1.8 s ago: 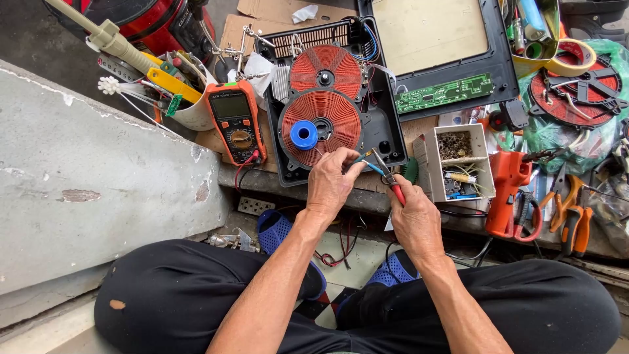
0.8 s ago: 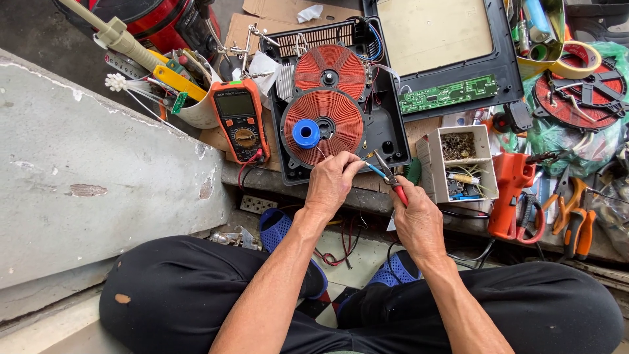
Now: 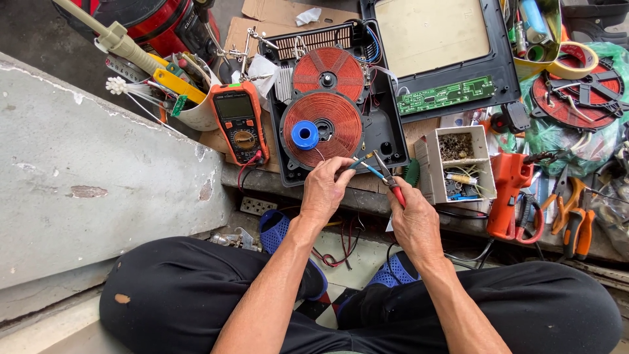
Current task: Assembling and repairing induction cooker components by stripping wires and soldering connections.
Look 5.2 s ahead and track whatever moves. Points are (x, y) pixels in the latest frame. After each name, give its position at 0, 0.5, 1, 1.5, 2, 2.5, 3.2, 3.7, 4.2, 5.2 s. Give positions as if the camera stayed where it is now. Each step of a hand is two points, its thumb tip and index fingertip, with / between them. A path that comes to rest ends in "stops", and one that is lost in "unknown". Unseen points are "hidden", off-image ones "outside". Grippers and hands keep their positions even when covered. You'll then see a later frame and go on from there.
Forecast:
red-handled needle-nose pliers: (392, 184) (395, 189) (396, 207) (400, 204) (419, 207) (391, 225) (397, 182) stops
coil lead with dark teal sleeve: (354, 164) (358, 167) (365, 175) (367, 175) (362, 173) (357, 174) (356, 183) (352, 186) (350, 190) (344, 170)
left hand: (354, 173)/(354, 166) (354, 174)/(353, 168) (359, 181)/(357, 173) (360, 183)/(355, 179) (362, 180)/(355, 178) (361, 179)/(358, 176) (359, 189)/(354, 184) (354, 185)/(350, 181) (354, 183)/(347, 183) (350, 171)/(342, 171)
right hand: (389, 196)/(390, 181) (391, 201)/(399, 193) (395, 224)/(398, 211) (404, 221)/(412, 201) (416, 220)/(422, 206) (383, 231)/(379, 239) (403, 189)/(406, 183) (371, 198)/(372, 193) (359, 205)/(360, 206) (385, 186)/(384, 180)

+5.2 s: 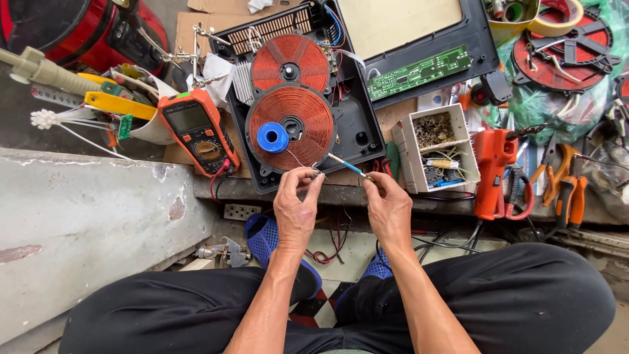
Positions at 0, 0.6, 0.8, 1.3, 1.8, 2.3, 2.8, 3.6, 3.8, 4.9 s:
small brass ring terminal: hidden hidden hidden hidden hidden hidden (398, 169) (333, 224) hidden hidden
coil lead with dark teal sleeve: (316, 174) (316, 187) (320, 180) (327, 180) (334, 181) (342, 182) stops
left hand: (323, 175)/(315, 174) (324, 189)/(316, 185) (325, 197)/(316, 183) (338, 137)/(340, 135) (339, 136)/(340, 133) (345, 131)/(347, 123) (395, 169)/(392, 159) (333, 217)/(331, 214) (327, 221)/(326, 218) (309, 231)/(308, 227)
right hand: (366, 184)/(364, 177) (364, 182)/(360, 181) (373, 186)/(364, 186) (405, 193)/(392, 203) (388, 203)/(380, 206) (383, 204)/(374, 205) (407, 221)/(393, 240) (551, 281)/(568, 264) (550, 286)/(561, 276) (544, 265)/(551, 266)

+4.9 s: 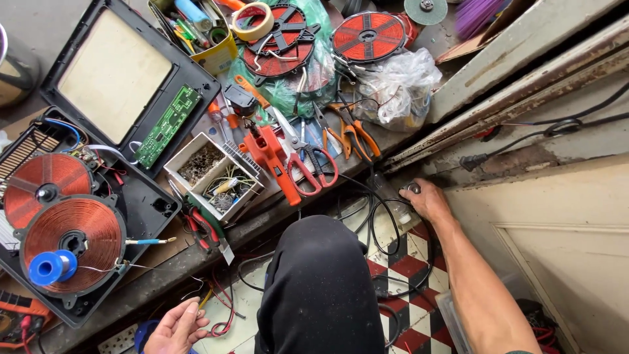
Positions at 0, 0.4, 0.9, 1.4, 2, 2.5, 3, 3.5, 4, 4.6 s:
small brass ring terminal: hidden hidden (212, 287) (177, 304) (142, 339) (113, 343) (139, 327) (145, 328) (124, 342) (123, 340)
left hand: (191, 309)/(195, 304) (201, 301)/(204, 297) (211, 294)/(211, 282) (166, 315)/(170, 302) outside/(127, 327) outside/(95, 341) (121, 347)/(126, 326) (137, 348)/(140, 332) outside outside/(114, 352)
right hand: (402, 193)/(411, 189) (420, 187)/(442, 173) (435, 173)/(455, 167) (431, 173)/(452, 169) (264, 314)/(264, 299) (126, 332)/(126, 332) (151, 318)/(153, 315) (154, 321)/(157, 319) (142, 329)/(137, 325) (136, 332)/(134, 325)

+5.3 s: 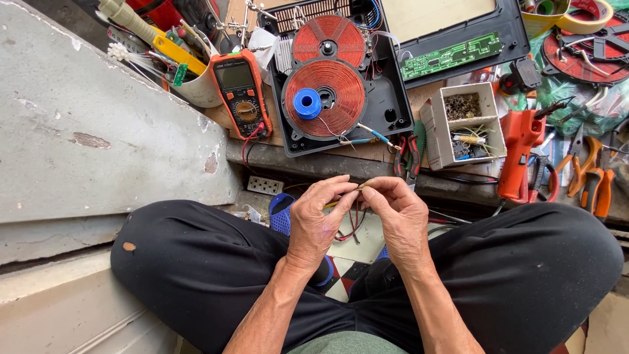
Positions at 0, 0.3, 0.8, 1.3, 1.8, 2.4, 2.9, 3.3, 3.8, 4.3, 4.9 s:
small brass ring terminal: (360, 187) (359, 188) (360, 187) (359, 186) (357, 187) (358, 191) (354, 192) (355, 192) (363, 196) (369, 199) (361, 191)
left hand: (357, 195)/(356, 188) (357, 193)/(351, 184) (359, 197)/(358, 189) (358, 193)/(357, 189) (355, 192)/(355, 187) (356, 199)/(356, 194) (351, 200)/(353, 199) (350, 198)/(352, 197) (356, 202)/(370, 181) (363, 203)/(369, 203) (359, 193)/(358, 186)
right hand: (366, 192)/(368, 184) (365, 194)/(369, 187) (364, 193)/(368, 189) (360, 194)/(365, 183) (359, 195)/(363, 184) (363, 200)/(364, 191) (358, 199)/(356, 195) (359, 200)/(362, 194) (366, 202)/(371, 193) (376, 199)/(373, 195) (368, 192)/(365, 190)

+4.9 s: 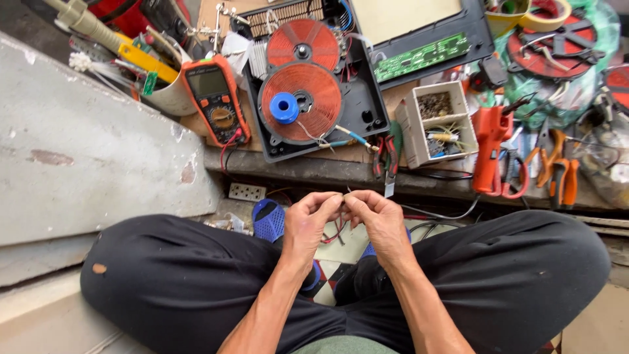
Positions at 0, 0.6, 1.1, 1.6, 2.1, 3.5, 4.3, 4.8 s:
red-handled needle-nose pliers: (385, 155) (385, 155) (385, 155) (385, 155) (385, 140) (367, 222) (367, 224) (372, 228)
small brass ring terminal: (343, 198) (327, 183) (343, 187) (352, 193) (345, 190) (350, 185) (347, 189) (346, 190)
left hand: (341, 201)/(340, 193) (319, 181)/(321, 181) (338, 187)/(336, 189) (351, 195)/(349, 196) (343, 195)/(340, 196) (341, 194)/(344, 193) stops
right hand: (350, 198)/(347, 197) (378, 162)/(399, 143) (350, 187)/(346, 185) (355, 189)/(352, 192) (381, 154)/(402, 133) (363, 239)/(361, 220) (366, 239)/(365, 215) (368, 240)/(367, 214)

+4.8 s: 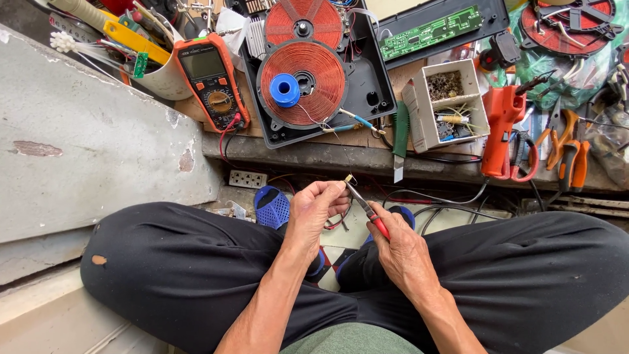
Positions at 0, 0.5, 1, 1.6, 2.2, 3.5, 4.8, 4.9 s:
red-handled needle-nose pliers: (374, 217) (372, 218) (371, 201) (330, 167) (298, 192) (312, 193) (316, 189) (316, 189)
orange soldering gun: (501, 125) (501, 125) (501, 125) (501, 125) (514, 118) (487, 102) stops
small brass ring terminal: (348, 179) (349, 181) (355, 163) (327, 120) (300, 147) (317, 151) (322, 150) (323, 150)
left hand: (340, 185)/(343, 187) (342, 186)/(344, 190) (383, 214)/(388, 215) (338, 169)/(351, 177) (312, 192)/(318, 204) (323, 192)/(326, 207) stops
right hand: (370, 230)/(369, 203) (369, 232)/(367, 208) (368, 225)/(397, 184) (558, 146)/(559, 152) (539, 120)/(505, 138) (460, 125)/(464, 132) (457, 122)/(457, 139) (459, 120)/(459, 130)

